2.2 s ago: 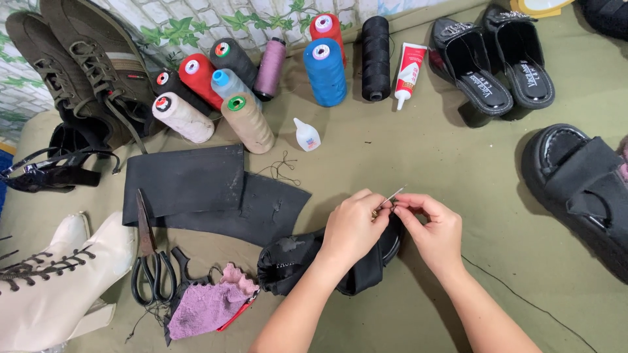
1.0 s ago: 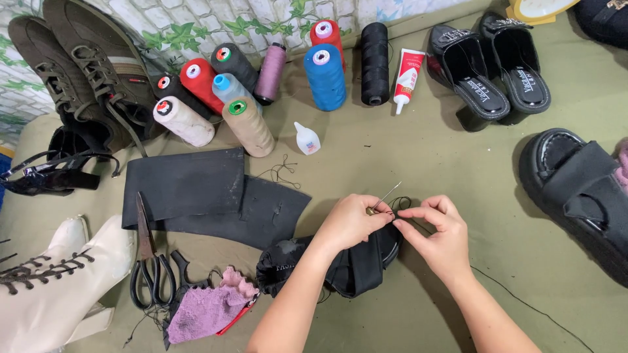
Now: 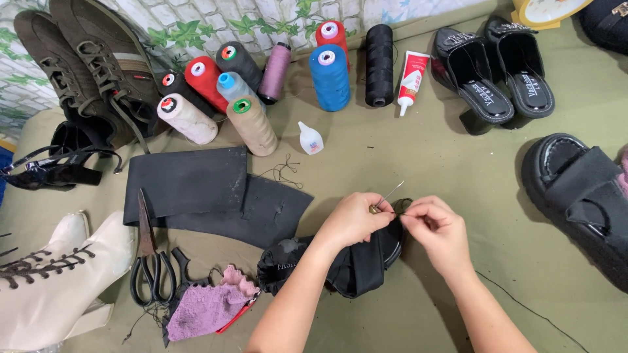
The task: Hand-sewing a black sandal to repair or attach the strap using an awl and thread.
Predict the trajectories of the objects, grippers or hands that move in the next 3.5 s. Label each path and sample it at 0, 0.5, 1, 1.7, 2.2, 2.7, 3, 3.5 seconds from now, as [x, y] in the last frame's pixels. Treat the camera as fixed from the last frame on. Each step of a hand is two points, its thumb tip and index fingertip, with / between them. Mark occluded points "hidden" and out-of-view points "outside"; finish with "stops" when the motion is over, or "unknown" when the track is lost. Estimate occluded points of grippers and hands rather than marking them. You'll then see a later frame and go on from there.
black platform sandal: [335, 263] [335, 263] [331, 278] [331, 274] stops
wooden-handled awl: [374, 208] [371, 207] [281, 259] [391, 285] [290, 304] [172, 306] [108, 308] [371, 255]
long black thread: [402, 211] [414, 224] [427, 234] [454, 267] [426, 236] [428, 233] [412, 235] [437, 246]
left hand: [386, 219]/[388, 218] [383, 214]/[386, 212] [307, 274]/[293, 246] [406, 285]/[443, 258] [314, 271]/[335, 273] [264, 273]/[270, 271] [127, 293]/[132, 284] [393, 276]/[367, 231]
right hand: [407, 218]/[407, 223] [448, 247]/[448, 249] [479, 235]/[469, 232] [498, 293]/[484, 290] [449, 226]/[433, 217] [432, 239]/[438, 242] [447, 281]/[462, 285] [499, 238]/[494, 236]

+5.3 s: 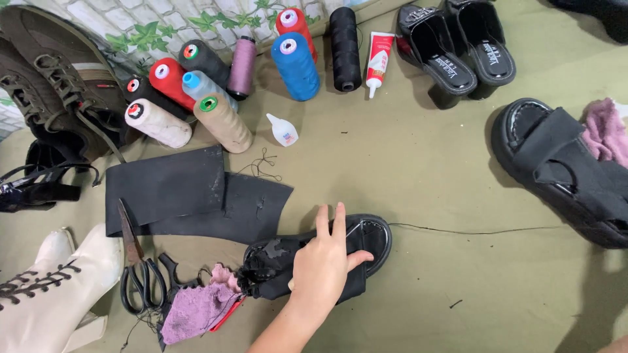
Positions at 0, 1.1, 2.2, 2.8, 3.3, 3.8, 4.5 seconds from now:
black platform sandal: [316, 259] [310, 265] [298, 269] [312, 249] stops
wooden-handled awl: [348, 233] [347, 257] hidden [319, 263] [147, 232] [194, 234] [241, 236]
long black thread: [461, 231] [421, 238] [408, 242] [456, 234] [425, 221] [426, 228] [449, 241]
left hand: [372, 255]/[338, 208] [346, 277]/[364, 278] [328, 297]/[335, 310] [333, 246]/[345, 245] [147, 206]/[138, 210] [228, 217]/[227, 209] [252, 233]/[253, 222]
right hand: [627, 223]/[621, 219] [410, 244]/[411, 256] [398, 241]/[395, 251] [420, 208]/[412, 216] unknown

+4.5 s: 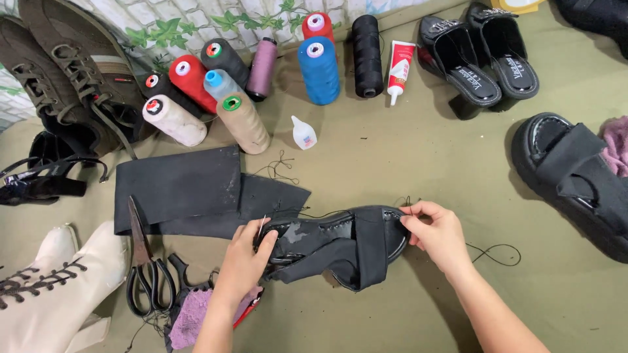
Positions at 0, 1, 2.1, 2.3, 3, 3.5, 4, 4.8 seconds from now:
black platform sandal: [334, 248] [322, 276] [322, 276] [322, 276] [332, 263] stops
wooden-handled awl: [259, 235] [250, 268] [276, 188] [274, 209] [346, 250] [347, 244] [347, 243] [353, 237]
long black thread: [469, 247] [447, 232] [432, 221] stops
left hand: [272, 233]/[270, 222] [258, 277]/[259, 239] [287, 194]/[274, 171] [284, 221]/[278, 194] [350, 255]/[362, 231] [349, 246]/[363, 227] stops
right hand: [406, 219]/[401, 220] [570, 230]/[578, 223] unknown

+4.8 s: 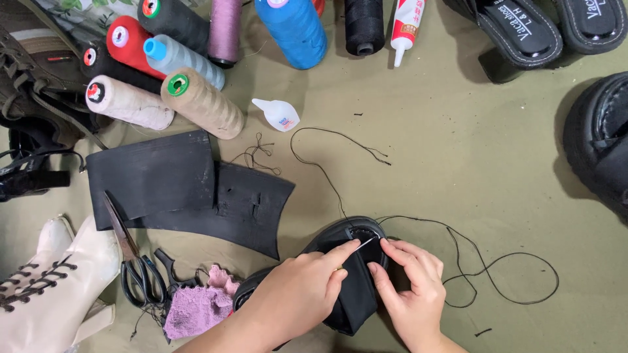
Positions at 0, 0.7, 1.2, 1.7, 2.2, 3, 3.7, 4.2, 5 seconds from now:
black platform sandal: [330, 275] [331, 276] [329, 277] [324, 274] [318, 272] [318, 270] [320, 271] [322, 272] [321, 290]
wooden-handled awl: [343, 259] [345, 261] [348, 259] [358, 250] [365, 243] [366, 237] [371, 237] [371, 237] [341, 310]
left hand: [337, 274]/[357, 242] [338, 272]/[359, 242] [347, 277]/[334, 268] [340, 282]/[341, 267] [353, 272]/[346, 260] [356, 268]/[354, 262] [365, 273]/[357, 262] [366, 265]/[360, 262] [351, 323]/[333, 322]
right hand: [374, 264]/[383, 246] [374, 264]/[384, 246] [374, 266]/[384, 247] [373, 271]/[387, 249] [373, 267]/[388, 245] [374, 266]/[388, 245] [379, 265]/[390, 245] [379, 264]/[389, 246] [371, 319]/[363, 285]

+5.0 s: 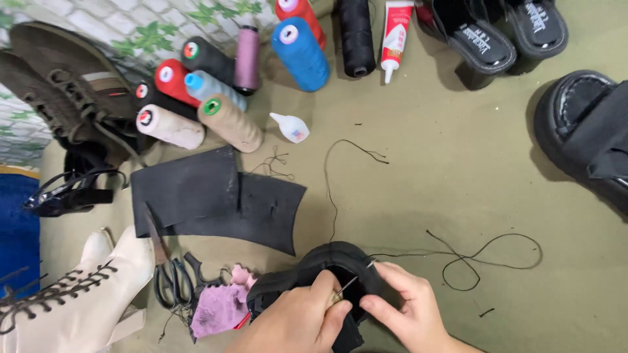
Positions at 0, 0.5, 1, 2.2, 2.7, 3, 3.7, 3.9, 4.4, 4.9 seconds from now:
black platform sandal: [322, 286] [296, 314] [280, 332] [281, 323] [287, 326] [290, 333] [278, 319] [282, 315] [292, 246] [287, 255]
wooden-handled awl: [337, 293] [314, 333] [294, 334] [295, 320] [300, 324] [301, 334] [286, 310] [289, 308] [292, 256] [288, 277]
long black thread: [446, 253] [446, 253] [393, 223] [384, 203] [384, 226] [387, 231] [374, 214] [367, 204] [351, 143] [350, 168]
left hand: [345, 303]/[330, 305] [325, 344]/[303, 349] [299, 343]/[292, 351] [303, 334]/[297, 332] [307, 338]/[301, 337] [310, 348]/[304, 345] [290, 323]/[291, 317] [300, 318]/[299, 296] [304, 270]/[293, 235] [300, 289]/[280, 255]
right hand: [362, 298]/[355, 273] [342, 336]/[339, 303] [370, 301]/[369, 260] [358, 253]/[339, 247] [352, 295]/[343, 293] [351, 302]/[352, 293] [358, 270]/[345, 257] [362, 260]/[339, 253] [320, 223]/[329, 190] [322, 231]/[336, 204]

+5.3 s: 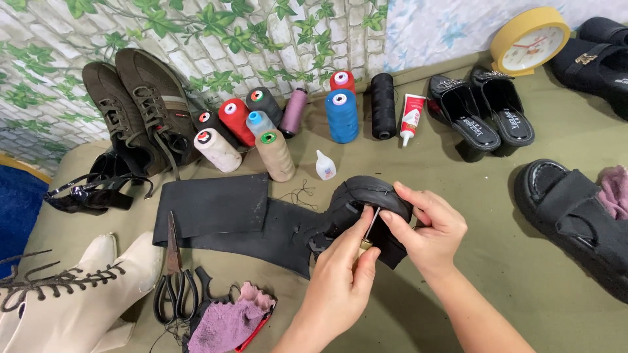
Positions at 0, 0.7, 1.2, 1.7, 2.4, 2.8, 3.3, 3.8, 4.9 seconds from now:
black platform sandal: [361, 222] [357, 218] [357, 220] [358, 222] [361, 222] [360, 224] [366, 274] [357, 283] [353, 277]
wooden-handled awl: [365, 242] [370, 244] [374, 245] [377, 216] [368, 235] [363, 246] [360, 255] [367, 254] [377, 270]
left hand: [371, 251]/[367, 207] [360, 253]/[372, 202] [384, 251]/[377, 197] [374, 242]/[368, 197] [363, 251]/[378, 202] [364, 253]/[376, 207] [365, 264]/[360, 225] [368, 263]/[365, 241] [373, 283]/[375, 272]
right hand: [386, 208]/[400, 186] [388, 203]/[404, 179] [391, 204]/[402, 183] [385, 205]/[398, 187] [391, 207]/[401, 187] [393, 209]/[406, 185] [409, 242]/[438, 220] [413, 259]/[425, 226] [442, 256]/[443, 251]

